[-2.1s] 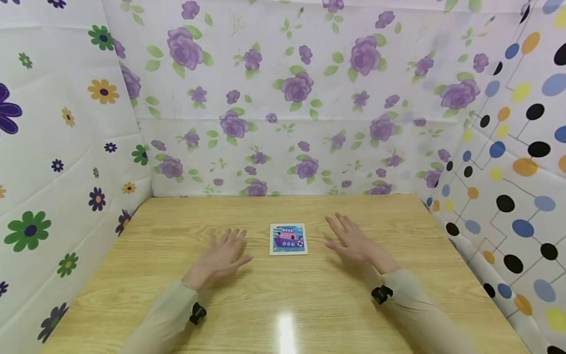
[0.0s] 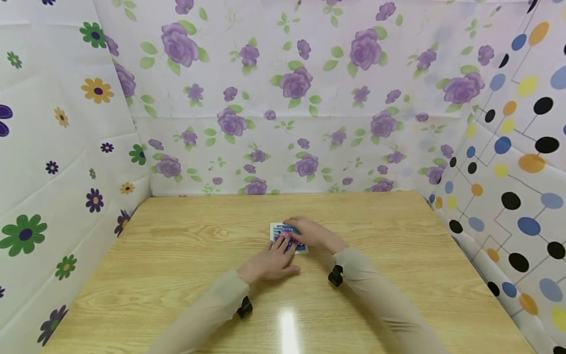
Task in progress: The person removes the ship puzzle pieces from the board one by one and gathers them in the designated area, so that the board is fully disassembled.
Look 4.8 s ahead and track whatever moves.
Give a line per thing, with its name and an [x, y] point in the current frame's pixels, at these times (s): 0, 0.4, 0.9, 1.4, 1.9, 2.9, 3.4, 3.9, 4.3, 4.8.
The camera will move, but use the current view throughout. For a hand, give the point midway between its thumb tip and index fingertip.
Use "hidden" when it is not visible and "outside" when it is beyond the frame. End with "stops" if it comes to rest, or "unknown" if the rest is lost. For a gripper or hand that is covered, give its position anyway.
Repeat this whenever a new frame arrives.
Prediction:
right hand: [282, 226] [279, 222] [277, 222] [276, 223] [274, 224] [271, 221] [276, 224] [279, 223] stops

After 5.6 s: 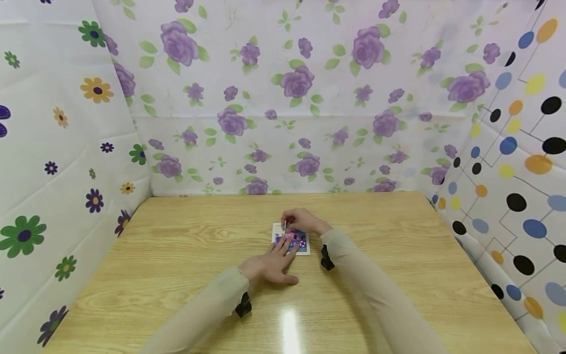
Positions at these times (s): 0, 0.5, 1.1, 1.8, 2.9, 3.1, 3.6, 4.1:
teal and white striped puzzle piece: [286, 226] [277, 226] [289, 213] [304, 219] [323, 223] stops
right hand: [280, 226] [271, 223] [286, 211] [300, 212] [319, 215] stops

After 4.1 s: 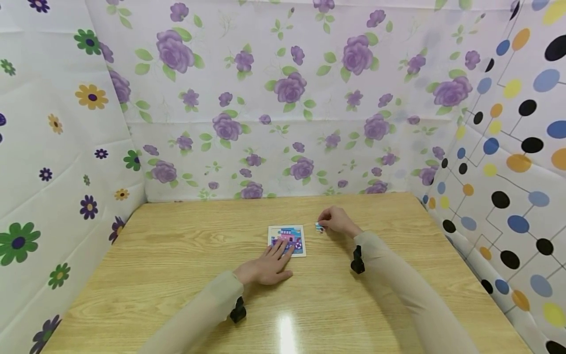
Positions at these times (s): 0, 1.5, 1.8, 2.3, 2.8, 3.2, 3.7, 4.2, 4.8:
right hand: [315, 221] [300, 209] [294, 211] [284, 220] [278, 228] [276, 231] [278, 232] [277, 231] [278, 226]

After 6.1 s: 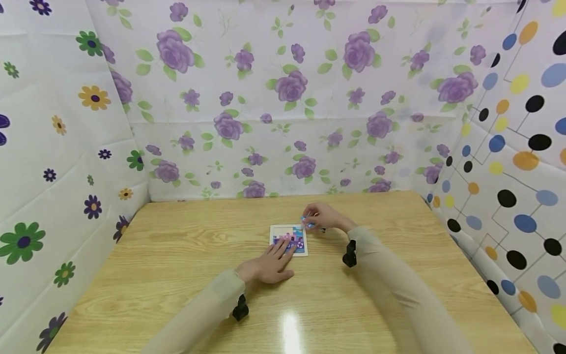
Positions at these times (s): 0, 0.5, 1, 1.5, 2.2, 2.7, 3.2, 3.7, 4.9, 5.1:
blue and purple puzzle piece: [307, 222] [318, 222] [329, 224] [334, 225] stops
right hand: [299, 218] [309, 215] [323, 217] [328, 220] [329, 221] [328, 219] [316, 213] [303, 217] [289, 231] [290, 231]

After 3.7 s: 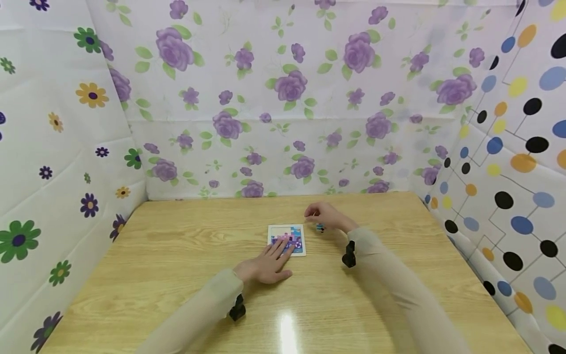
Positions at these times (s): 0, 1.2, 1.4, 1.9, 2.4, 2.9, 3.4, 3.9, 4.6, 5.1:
light blue puzzle piece: [296, 231] [294, 230] [295, 230] [294, 228] [294, 228] [297, 229] [297, 230] [301, 225] [317, 217] [327, 217]
right hand: [302, 217] [287, 230] [289, 230] [288, 232] [289, 230] [293, 229] [293, 226] [297, 220] [314, 212] [322, 211]

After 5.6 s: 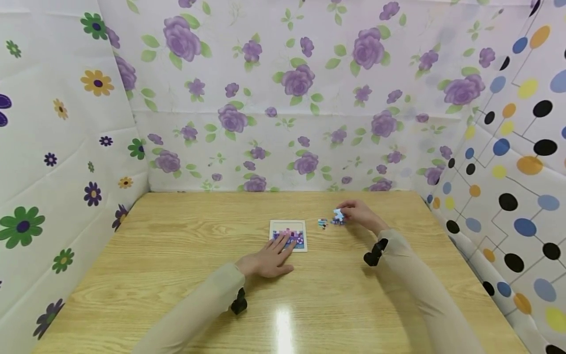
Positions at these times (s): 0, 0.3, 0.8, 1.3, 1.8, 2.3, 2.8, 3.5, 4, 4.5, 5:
light blue puzzle piece: [339, 215] [344, 217] [351, 222] stops
right hand: [334, 208] [339, 210] [347, 215] [349, 218] [347, 219] [348, 218] [347, 218] [342, 206] [323, 205] [305, 208] [289, 215]

